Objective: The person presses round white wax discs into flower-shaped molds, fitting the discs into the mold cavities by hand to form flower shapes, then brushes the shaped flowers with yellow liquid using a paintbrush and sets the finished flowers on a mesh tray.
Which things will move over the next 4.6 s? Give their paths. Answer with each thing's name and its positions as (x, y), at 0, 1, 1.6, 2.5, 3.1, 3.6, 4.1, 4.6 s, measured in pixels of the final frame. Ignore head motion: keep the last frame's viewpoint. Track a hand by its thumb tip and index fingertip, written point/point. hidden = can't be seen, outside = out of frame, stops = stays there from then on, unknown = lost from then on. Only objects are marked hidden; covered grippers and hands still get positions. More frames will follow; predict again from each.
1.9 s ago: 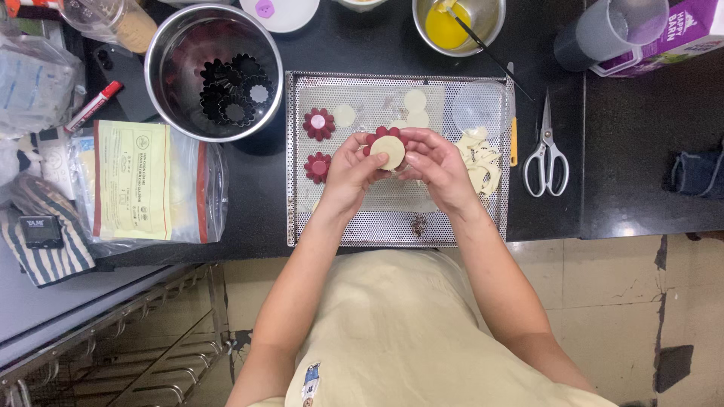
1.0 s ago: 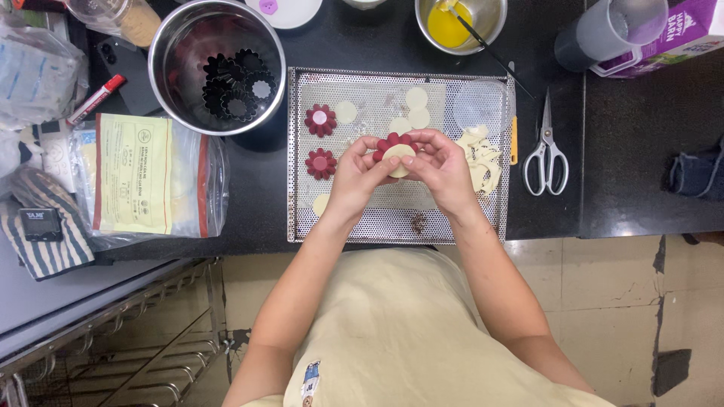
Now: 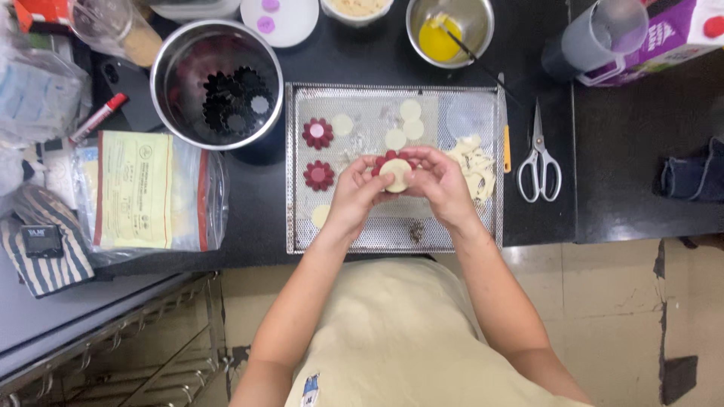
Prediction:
red flower mold: (393, 168) (389, 174) (390, 173) (375, 185) (369, 190) (373, 184) stops
round white wax disc: (396, 175) (391, 181) (391, 181) (377, 188) (369, 191) (374, 185) (369, 180) (369, 180)
left hand: (389, 173)/(387, 161) (382, 176)/(382, 170) (391, 186)/(386, 170) (384, 186)/(376, 174) (379, 184)/(367, 170) (375, 183)/(364, 168) (337, 191)/(329, 153) (341, 196)/(335, 167)
right hand: (410, 173)/(402, 152) (404, 180)/(398, 155) (405, 183)/(402, 158) (370, 210)/(380, 167) (367, 208)/(382, 157) (370, 199)/(387, 146) (365, 194)/(386, 138) (346, 159)/(341, 118)

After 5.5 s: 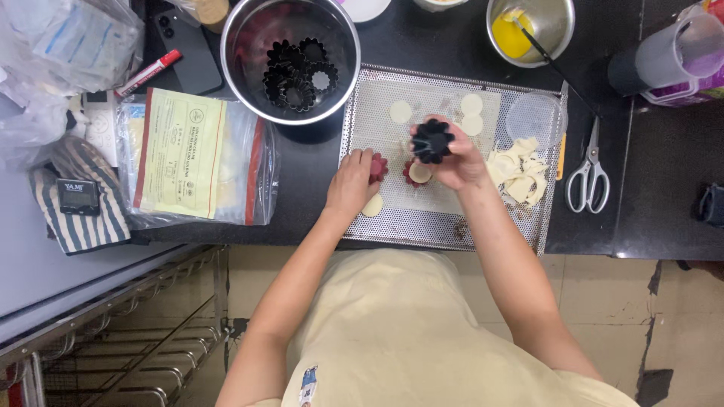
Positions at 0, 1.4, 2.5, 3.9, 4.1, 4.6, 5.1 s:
red flower mold: (416, 173) hidden (429, 184) hidden hidden (474, 203) (459, 219)
red flower mold with pink sticker: (432, 141) (413, 170) (428, 177) (443, 257) (424, 179) (455, 198) (445, 215)
left hand: (378, 184)/(373, 147) (376, 187)/(369, 150) (430, 199)/(425, 172) (432, 280)/(425, 248) (435, 203)/(419, 187) (442, 223)/(450, 203) (433, 239)/(437, 178)
right hand: (450, 141)/(424, 114) (400, 176)/(414, 161) (421, 203)/(435, 164) (440, 276)/(450, 245) (427, 222)/(453, 167) (443, 222)/(461, 181) (438, 239)/(449, 201)

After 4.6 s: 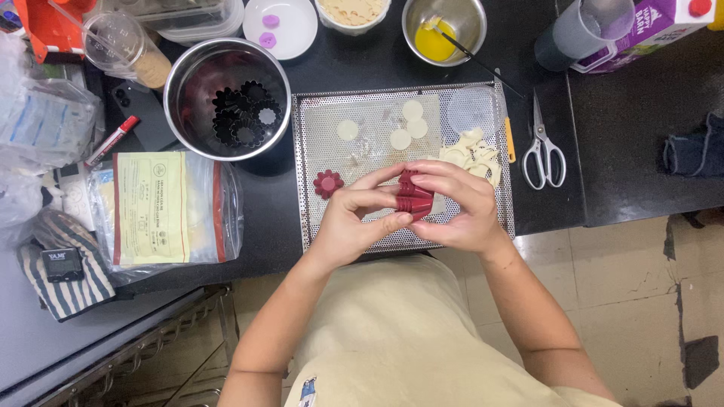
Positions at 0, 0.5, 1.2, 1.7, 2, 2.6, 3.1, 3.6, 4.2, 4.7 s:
red flower mold: (422, 194) (416, 213) (415, 200) (407, 213) (405, 207) (434, 204) (458, 185) (399, 188) (436, 172) (452, 168)
red flower mold with pink sticker: (411, 194) (408, 213) (398, 212) (390, 211) (393, 209) (386, 212) (378, 201) (365, 187) (376, 189) (376, 183)
round white wax disc: hidden hidden hidden hidden hidden (380, 212) (376, 201) (369, 184) (377, 185) (375, 182)
left hand: (407, 222)/(411, 201) (404, 239)/(399, 181) (364, 183)/(387, 174) (382, 230)/(411, 182) (408, 238)/(401, 183) (364, 231)/(402, 180) (347, 207)/(386, 171) (371, 183)/(378, 159) (379, 179)/(390, 165) (342, 174)/(382, 151)
right hand: (409, 220)/(413, 177) (410, 238)/(409, 199) (402, 233)/(420, 185) (401, 250)/(409, 182) (411, 237)/(404, 192) (430, 242)/(435, 177) (446, 211)/(468, 152) (399, 202)/(398, 172) (426, 195)/(443, 142) (442, 194)/(468, 144)

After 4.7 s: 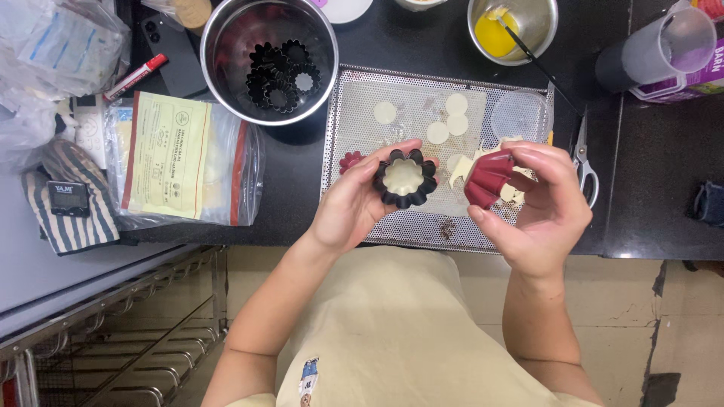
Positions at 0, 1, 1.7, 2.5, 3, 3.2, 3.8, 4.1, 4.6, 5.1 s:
red flower mold: (489, 180) (478, 200) (437, 197) (436, 225) (444, 213) (488, 211) (488, 216) (467, 224) (453, 227) (443, 218)
red flower mold with pink sticker: (404, 177) (404, 192) (421, 197) (421, 225) (418, 209) (416, 208) (430, 213) (435, 225) (433, 227) (426, 214)
round white wax disc: (403, 176) (403, 188) hidden hidden hidden (465, 210) (465, 215) hidden hidden hidden
left hand: (372, 162)/(415, 144) (408, 189)/(425, 161) (419, 222)/(426, 163) (429, 259)/(438, 190) (424, 243)/(434, 180) (397, 229)/(427, 175) (439, 265)/(444, 177) (440, 273)/(450, 187) (430, 271)/(448, 205) (428, 240)/(440, 184)
right hand: (471, 203)/(512, 158) (459, 224)/(501, 175) (420, 230)/(453, 183) (434, 254)/(442, 213) (443, 238)/(457, 195) (474, 247)/(503, 186) (476, 251)/(503, 192) (454, 249)/(476, 203) (441, 259)/(460, 206) (435, 241)/(447, 195)

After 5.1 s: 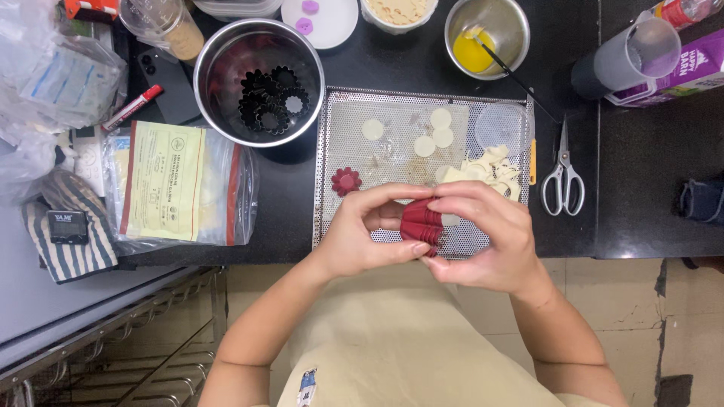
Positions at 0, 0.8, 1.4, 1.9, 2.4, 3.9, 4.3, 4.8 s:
red flower mold: (433, 226) (492, 226) (439, 231) (428, 225) (430, 215) (425, 219) (448, 223) (484, 232)
red flower mold with pink sticker: (417, 224) (391, 221) (414, 235) (406, 226) (409, 215) (405, 217) (402, 223) (402, 228)
round white wax disc: hidden (395, 213) hidden hidden hidden hidden (408, 219) (404, 225)
left hand: (420, 249)/(429, 194) (360, 206)/(409, 171) (423, 265)/(431, 196) (422, 258)/(433, 188) (425, 246)/(438, 178) (419, 244)/(431, 188) (401, 244)/(423, 188) (377, 242)/(428, 177)
right hand: (428, 250)/(435, 204) (482, 257)/(514, 195) (433, 258)/(445, 216) (430, 259)/(436, 208) (427, 252)/(435, 201) (433, 246)/(432, 202) (451, 255)/(459, 199) (472, 267)/(502, 205)

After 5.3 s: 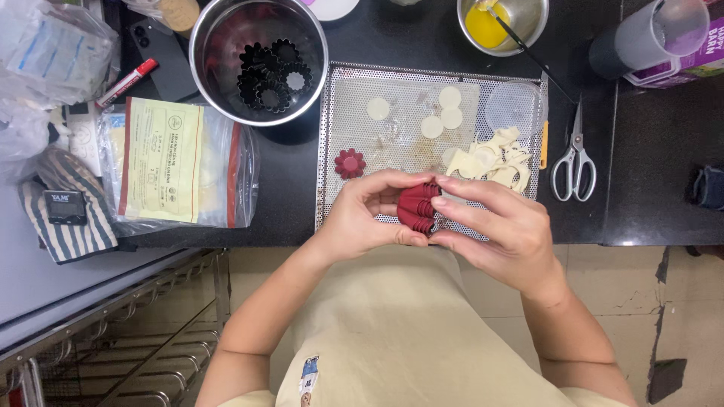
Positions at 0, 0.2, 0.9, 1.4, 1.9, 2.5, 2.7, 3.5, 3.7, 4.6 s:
red flower mold with pink sticker: (414, 207) (406, 207) (358, 111) (348, 108) stops
red flower mold: (350, 164) (350, 164) (350, 164) (356, 160) (420, 186) (453, 198) (455, 197) (454, 202) (449, 203) (470, 200)
red flower mold: hidden hidden hidden hidden (405, 199) (432, 205) (426, 205) (430, 223) (430, 215) (416, 218)
left hand: (419, 244)/(427, 180) (413, 238)/(415, 191) (362, 129)/(355, 101) (334, 167)/(331, 149) (411, 221)/(410, 168) (432, 232)/(436, 175) (426, 244)/(420, 174) (426, 256)/(424, 191) (425, 243)/(435, 184) (416, 253)/(405, 181)
right hand: (432, 240)/(438, 200) (423, 240)/(425, 197) (370, 191)/(371, 157) (354, 180)/(349, 153) (428, 207)/(405, 167) (466, 206)/(424, 170) (478, 205)/(431, 173) (480, 226)/(442, 177) (456, 227)/(433, 173) (515, 210)/(453, 171)

